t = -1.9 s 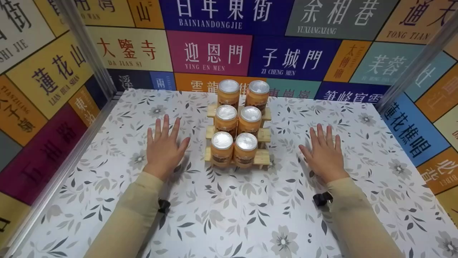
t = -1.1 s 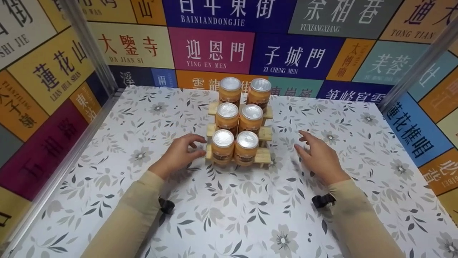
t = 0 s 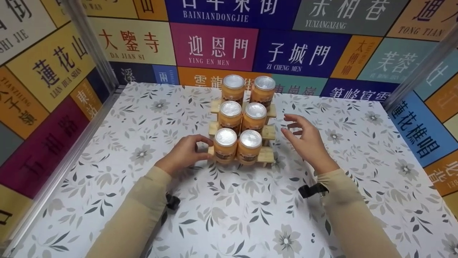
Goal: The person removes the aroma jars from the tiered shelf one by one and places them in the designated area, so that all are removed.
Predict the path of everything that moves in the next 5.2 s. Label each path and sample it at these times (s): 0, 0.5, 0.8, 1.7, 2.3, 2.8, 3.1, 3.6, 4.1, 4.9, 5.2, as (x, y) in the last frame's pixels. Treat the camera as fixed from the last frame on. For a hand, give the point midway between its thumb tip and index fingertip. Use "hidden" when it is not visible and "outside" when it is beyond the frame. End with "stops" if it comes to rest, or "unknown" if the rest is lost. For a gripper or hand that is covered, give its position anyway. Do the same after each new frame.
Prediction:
orange can with silver lid: (263, 90) (263, 90) (263, 90) (263, 89) (263, 90) (266, 91) (271, 92) (290, 97) (292, 109) (288, 123) (290, 124)
right hand: (287, 118) (283, 103) (282, 97) (272, 83) (271, 83) (273, 84) (279, 85) (298, 86) (300, 100) (297, 115) (297, 116)

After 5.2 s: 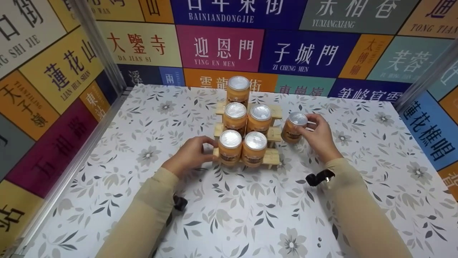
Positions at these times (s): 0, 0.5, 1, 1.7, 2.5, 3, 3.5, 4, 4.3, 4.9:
orange can with silver lid: (238, 90) (238, 90) (238, 90) (238, 90) (238, 90) (238, 90) (238, 90) (238, 89) (243, 90) (260, 90)
right hand: (304, 118) (305, 116) (300, 109) (289, 103) (270, 93) (254, 89) (247, 84) (246, 83) (251, 84) (268, 83)

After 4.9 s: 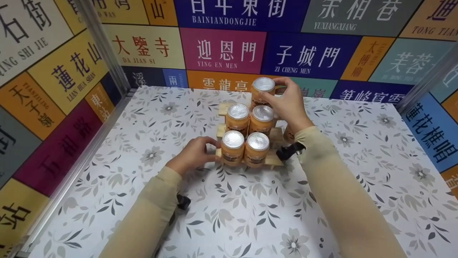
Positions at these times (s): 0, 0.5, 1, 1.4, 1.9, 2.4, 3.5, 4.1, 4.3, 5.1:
orange can with silver lid: (263, 91) (280, 96) (299, 104) (316, 110) (327, 116) (328, 123) (322, 131) stops
right hand: (271, 85) (288, 88) (307, 93) (324, 98) (337, 104) (337, 113) (333, 121) (331, 117) (325, 118) (294, 120)

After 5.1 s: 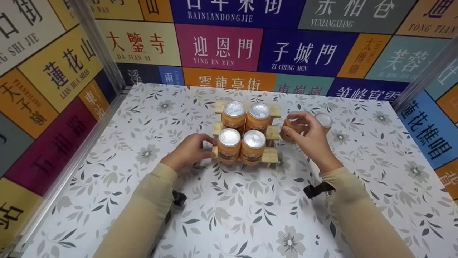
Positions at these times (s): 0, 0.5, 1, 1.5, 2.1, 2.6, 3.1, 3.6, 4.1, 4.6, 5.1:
orange can with silver lid: (258, 117) (258, 117) (259, 117) (258, 117) (259, 117) (266, 119) (276, 123) (286, 125) (300, 128) (319, 130) (332, 134)
right hand: (290, 118) (275, 113) (267, 109) (265, 110) (265, 110) (272, 111) (283, 113) (296, 115) (310, 118) (327, 119) (341, 122)

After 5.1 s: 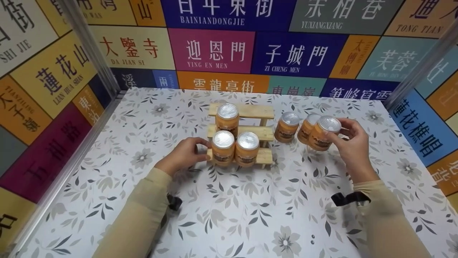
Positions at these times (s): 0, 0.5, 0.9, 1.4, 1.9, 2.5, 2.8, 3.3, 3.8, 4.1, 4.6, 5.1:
orange can with silver lid: (323, 133) (335, 131) stops
right hand: (333, 122) (346, 120) (348, 121) (348, 121) (347, 122) (351, 118) (349, 115) (340, 113) (320, 113) (309, 113) (292, 115) (275, 120)

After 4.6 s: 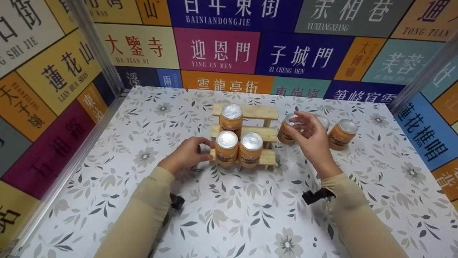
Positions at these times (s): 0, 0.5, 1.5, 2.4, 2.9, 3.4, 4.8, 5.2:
orange can with silver lid: (231, 118) (231, 118) (231, 118) (231, 117) (231, 117) (234, 117) (267, 113) (281, 119)
right hand: (296, 116) (279, 121) (253, 118) (238, 112) (237, 111) (239, 111) (275, 103) (290, 107)

